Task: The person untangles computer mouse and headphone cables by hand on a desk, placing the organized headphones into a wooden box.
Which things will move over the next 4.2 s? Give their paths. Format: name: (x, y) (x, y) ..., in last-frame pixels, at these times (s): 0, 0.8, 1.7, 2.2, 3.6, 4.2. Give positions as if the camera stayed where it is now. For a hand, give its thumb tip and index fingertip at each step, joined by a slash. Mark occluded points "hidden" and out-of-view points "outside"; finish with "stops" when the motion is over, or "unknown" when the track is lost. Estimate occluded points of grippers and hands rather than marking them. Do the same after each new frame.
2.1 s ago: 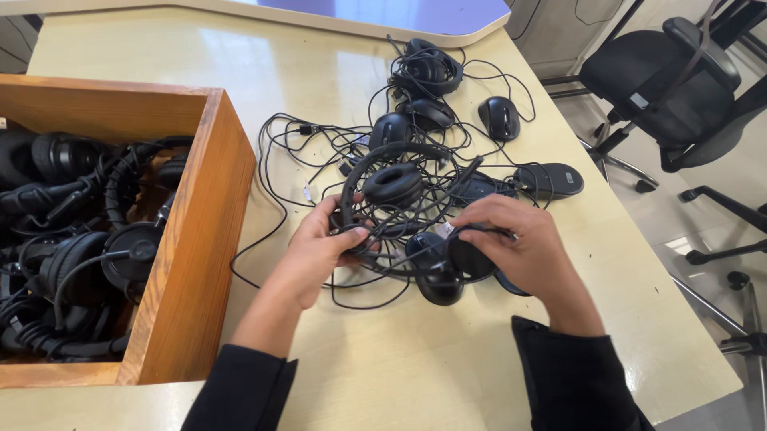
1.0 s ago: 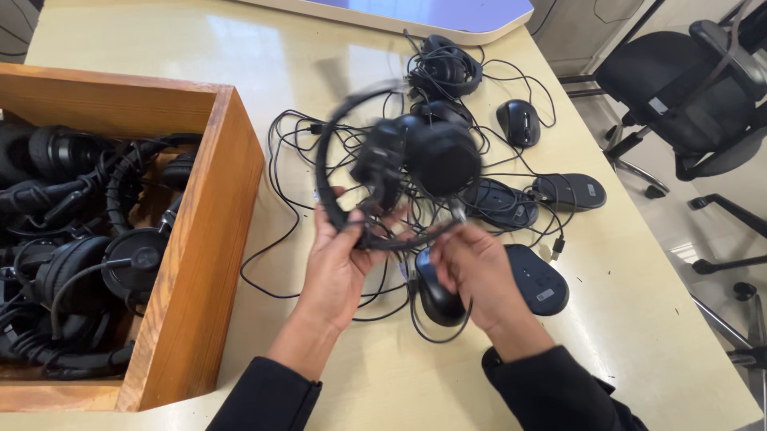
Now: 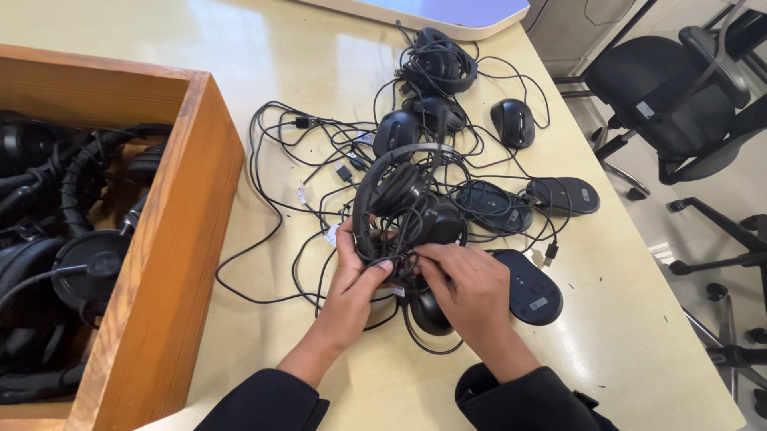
black headset with boom microphone: (407, 213) (392, 207) (382, 211) (389, 217) (352, 144) (369, 157)
left hand: (382, 262)/(369, 219) (374, 255)/(367, 217) (361, 254)/(360, 216) (356, 253)/(357, 218) (343, 194)/(321, 165) (362, 203)/(303, 155)
right hand: (420, 257)/(424, 251) (416, 280)/(416, 277) (408, 219)/(416, 206) (426, 218)/(427, 215) (407, 219)/(407, 216) (404, 197)/(412, 202)

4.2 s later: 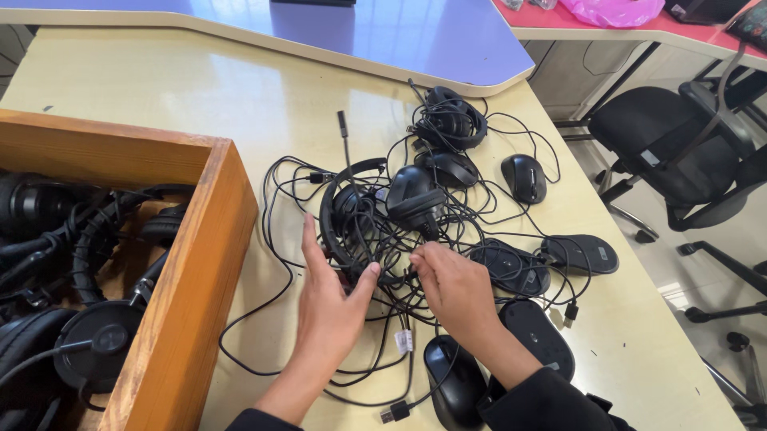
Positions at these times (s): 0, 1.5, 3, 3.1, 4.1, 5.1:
black headset with boom microphone: (378, 218) (384, 249) (364, 246) (364, 245) (357, 245) (371, 248)
left hand: (371, 264)/(311, 216) (425, 322)/(403, 317) (393, 278)/(374, 287) (392, 276)/(373, 286) (422, 315)/(380, 294) (421, 312)/(418, 291)
right hand: (413, 258)/(421, 262) (502, 226)/(498, 221) (390, 339)/(398, 328) (392, 339)/(403, 327) (413, 263)/(410, 255) (400, 269)/(395, 259)

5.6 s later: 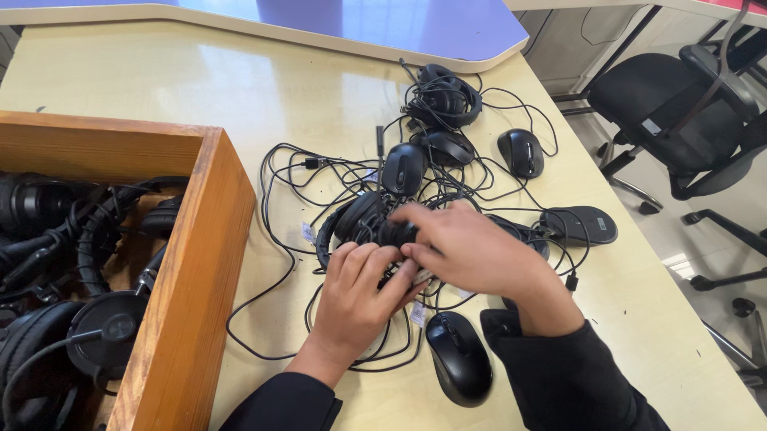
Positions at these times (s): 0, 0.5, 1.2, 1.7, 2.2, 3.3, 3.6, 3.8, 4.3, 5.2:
black headset with boom microphone: (369, 230) (370, 225) (355, 217) (347, 219) (345, 222) (355, 204) (356, 201) (359, 205) (358, 212) (360, 211)
left hand: (419, 282)/(411, 260) (404, 269)/(399, 243) (379, 252)/(356, 234) (366, 243)/(344, 224) (360, 242)/(341, 225) (377, 250)/(354, 233) (378, 249)/(356, 232) (381, 253)/(362, 236) (390, 260)/(371, 242) (393, 260)/(374, 242)
right hand: (412, 251)/(401, 225) (430, 287)/(431, 277) (382, 263)/(396, 254) (378, 246)/(377, 241) (381, 253)/(379, 249) (407, 217)/(400, 207) (412, 207)/(417, 167) (419, 196)/(418, 157) (410, 194)/(405, 189) (428, 199)/(420, 188)

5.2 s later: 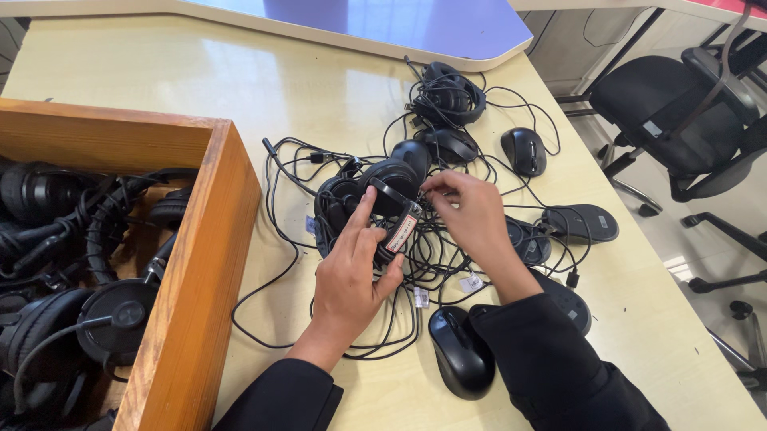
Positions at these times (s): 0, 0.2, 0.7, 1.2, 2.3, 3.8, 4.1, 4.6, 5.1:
right hand: (433, 196)/(426, 185) (432, 184)/(426, 166) (429, 189)/(426, 154) (423, 191)/(413, 153) (440, 198)/(431, 170) (398, 261)/(387, 245) (400, 254)/(392, 238) (410, 236)/(404, 221) (424, 213)/(412, 196)

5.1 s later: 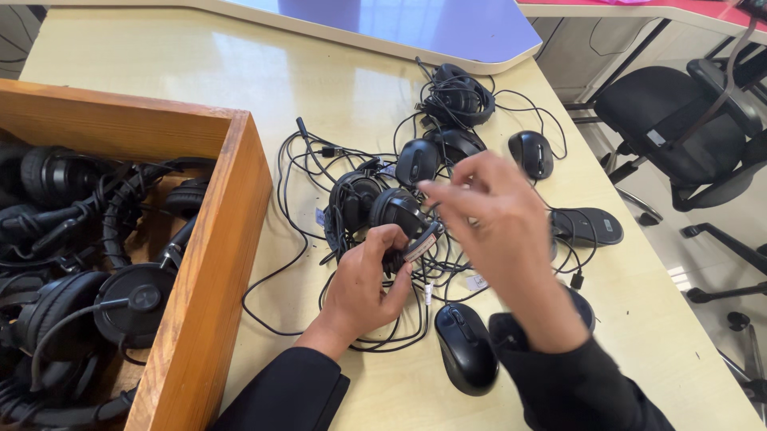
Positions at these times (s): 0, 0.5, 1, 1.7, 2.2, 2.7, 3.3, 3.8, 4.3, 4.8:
black headset with boom microphone: (378, 218) (372, 217) (372, 217) (375, 214) (399, 208) (407, 226) (420, 243) (290, 195) (96, 178) (127, 190)
left hand: (408, 264)/(399, 233) (412, 264)/(388, 230) (410, 257)/(404, 223) (418, 259)/(414, 240) (324, 209)/(324, 186) (354, 240)/(356, 193) (395, 237)/(361, 204) (272, 248)/(51, 105) (71, 175)/(55, 165) (139, 205)/(107, 122)
right hand: (435, 211)/(424, 193) (423, 229)/(398, 207) (423, 215)/(408, 184) (421, 264)/(404, 225) (443, 251)/(441, 215) (451, 288)/(448, 254) (479, 237)/(486, 184) (404, 113)/(380, 69) (114, 135)/(152, 151) (172, 258)/(118, 144)

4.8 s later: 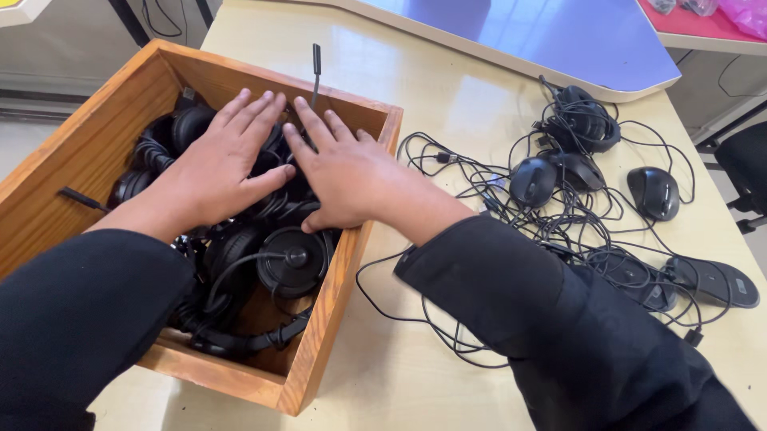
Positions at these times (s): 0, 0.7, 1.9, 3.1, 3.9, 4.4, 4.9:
black headset with boom microphone: (282, 162) (256, 166) (245, 166) (247, 166) (251, 163) (254, 162) (263, 171)
left hand: (287, 176)/(275, 100) (308, 208)/(270, 125) (280, 121)/(262, 90) (256, 98)/(194, 55) (264, 112)/(201, 73) (253, 80)/(196, 48) unknown
right hand: (307, 228)/(284, 121) (285, 117)/(264, 83) (286, 133)/(272, 107) (280, 113)/(277, 98) (295, 132)/(287, 126) (274, 102)/(277, 97) (310, 86)/(312, 83)

